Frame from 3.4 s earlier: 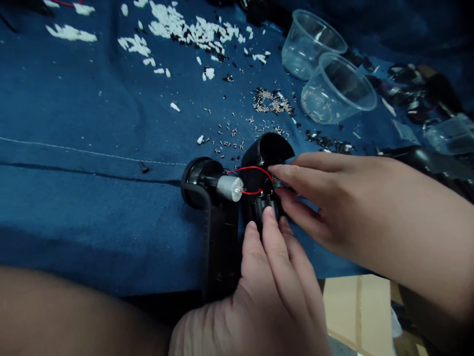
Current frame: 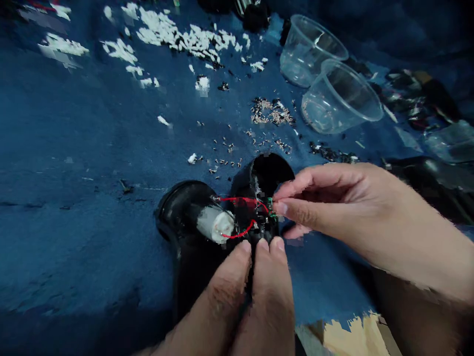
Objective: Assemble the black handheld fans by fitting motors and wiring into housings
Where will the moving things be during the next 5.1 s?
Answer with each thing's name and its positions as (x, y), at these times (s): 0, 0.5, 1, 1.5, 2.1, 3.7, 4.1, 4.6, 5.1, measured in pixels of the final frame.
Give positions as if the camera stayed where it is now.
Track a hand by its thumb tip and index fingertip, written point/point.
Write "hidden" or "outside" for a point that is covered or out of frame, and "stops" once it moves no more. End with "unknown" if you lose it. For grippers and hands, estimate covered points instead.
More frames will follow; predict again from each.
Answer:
black fan housing half with motor: (196, 242) (196, 242) (196, 242) (196, 242) (196, 242) (196, 242) (196, 242) (198, 254) (193, 255)
black fan housing half with battery compartment: (261, 213) (261, 211) (263, 210) (263, 212) (262, 211) (264, 212) (252, 209) (240, 207) (251, 206)
left hand: (277, 306)/(282, 254) (278, 304)/(285, 256) (272, 315)/(284, 268) (279, 307)/(282, 262) (279, 306)/(285, 263) (260, 322)/(299, 295) (285, 354)/(292, 284) (169, 276)/(180, 183) (186, 282)/(201, 186)
right hand: (261, 215)/(273, 208) (256, 215)/(276, 207) (260, 212)/(260, 196) (252, 218)/(266, 204) (249, 218)/(253, 204) (246, 220)/(256, 212) (250, 216)/(255, 202) (240, 178)/(244, 188) (263, 170)/(255, 165)

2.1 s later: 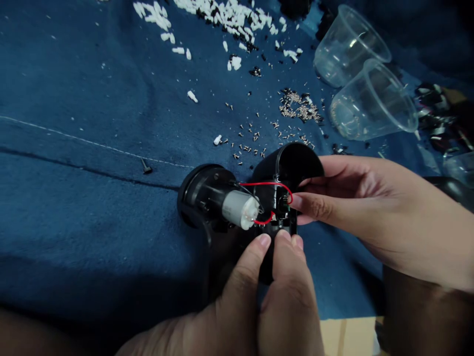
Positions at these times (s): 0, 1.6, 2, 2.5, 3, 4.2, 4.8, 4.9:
black fan housing half with motor: (218, 225) (218, 225) (218, 225) (215, 228) (209, 228) (333, 136) (347, 136) (343, 138)
black fan housing half with battery compartment: (284, 204) (284, 205) (277, 200) (256, 197) (268, 198) (397, 140) (451, 180) hidden
left hand: (292, 299)/(301, 259) (262, 312)/(306, 291) (297, 345)/(307, 280) (198, 252)/(207, 162) (206, 261)/(227, 168) unknown
right hand: (273, 208)/(276, 195) (273, 209)/(279, 204) (279, 205)/(276, 194) (264, 168)/(262, 179) (295, 161)/(280, 157) unknown

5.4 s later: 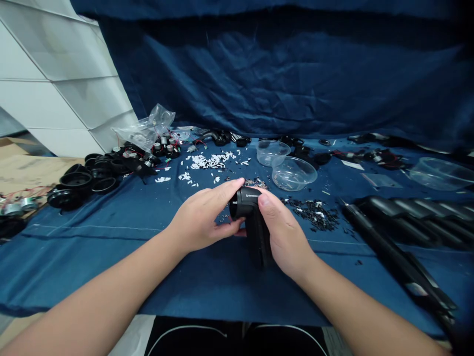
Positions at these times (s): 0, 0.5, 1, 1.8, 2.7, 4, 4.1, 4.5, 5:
black fan housing half with motor: (243, 213) (244, 220) (242, 212) (240, 223) (238, 228) (244, 246) (242, 244) (246, 221) (237, 214)
black fan housing half with battery compartment: (258, 222) (255, 225) (250, 212) (246, 222) (244, 229) (240, 241) (237, 238) (236, 228) (225, 217)
left hand: (239, 214)/(244, 183) (241, 219)/(255, 183) (244, 223)/(248, 177) (241, 240)/(250, 192) (245, 215)/(245, 192) (247, 277)/(258, 233) (247, 279)/(260, 231) (252, 237)/(249, 187) (249, 232)/(246, 192)
right hand: (259, 191)/(240, 190) (264, 193)/(244, 190) (254, 208)/(248, 188) (246, 239)/(247, 197) (252, 203)/(236, 191) (235, 243)/(232, 217) (229, 247)/(228, 220) (238, 233)/(222, 222) (245, 234)/(239, 185)

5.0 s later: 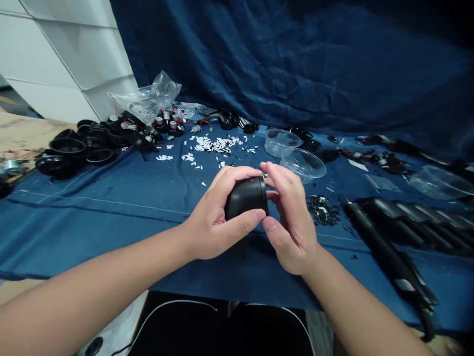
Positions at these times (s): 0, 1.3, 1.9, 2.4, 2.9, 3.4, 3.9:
black fan housing half with motor: (250, 200) (244, 197) (254, 213) (273, 201) (259, 186) (274, 191) (279, 216)
black fan housing half with battery compartment: (241, 201) (239, 199) (250, 215) (281, 203) (265, 184) (280, 194) (288, 223)
left hand: (264, 219)/(267, 177) (254, 229)/(243, 176) (249, 236)/(257, 202) (284, 243)/(266, 220) (268, 209)/(256, 204) (260, 216)/(250, 197) (274, 228)/(267, 175)
right hand: (260, 220)/(262, 168) (248, 231)/(251, 180) (237, 248)/(257, 185) (295, 214)/(287, 173) (258, 195)/(255, 176) (289, 181)/(270, 190) (295, 191)/(270, 215)

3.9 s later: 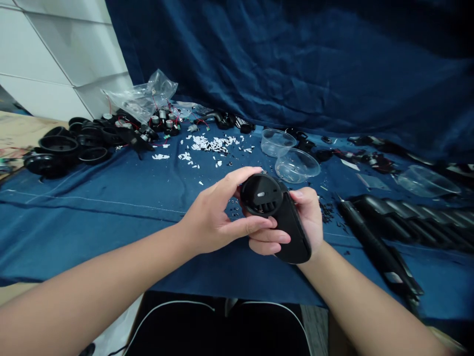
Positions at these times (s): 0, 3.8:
left hand: (271, 224)/(264, 173) (266, 198)/(269, 207)
right hand: (291, 188)/(267, 212) (442, 318)/(433, 297)

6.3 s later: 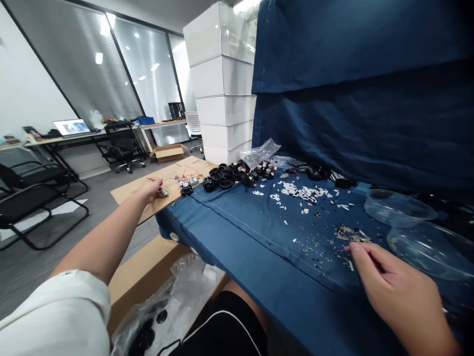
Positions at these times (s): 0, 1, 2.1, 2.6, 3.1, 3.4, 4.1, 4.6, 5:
small motor with red and black wires: hidden (281, 233) outside outside outside outside outside outside outside
right hand: (352, 250)/(349, 252) (292, 284)/(286, 269) (394, 345)/outside (406, 354)/outside outside outside (396, 354)/outside (376, 351)/(379, 353) outside

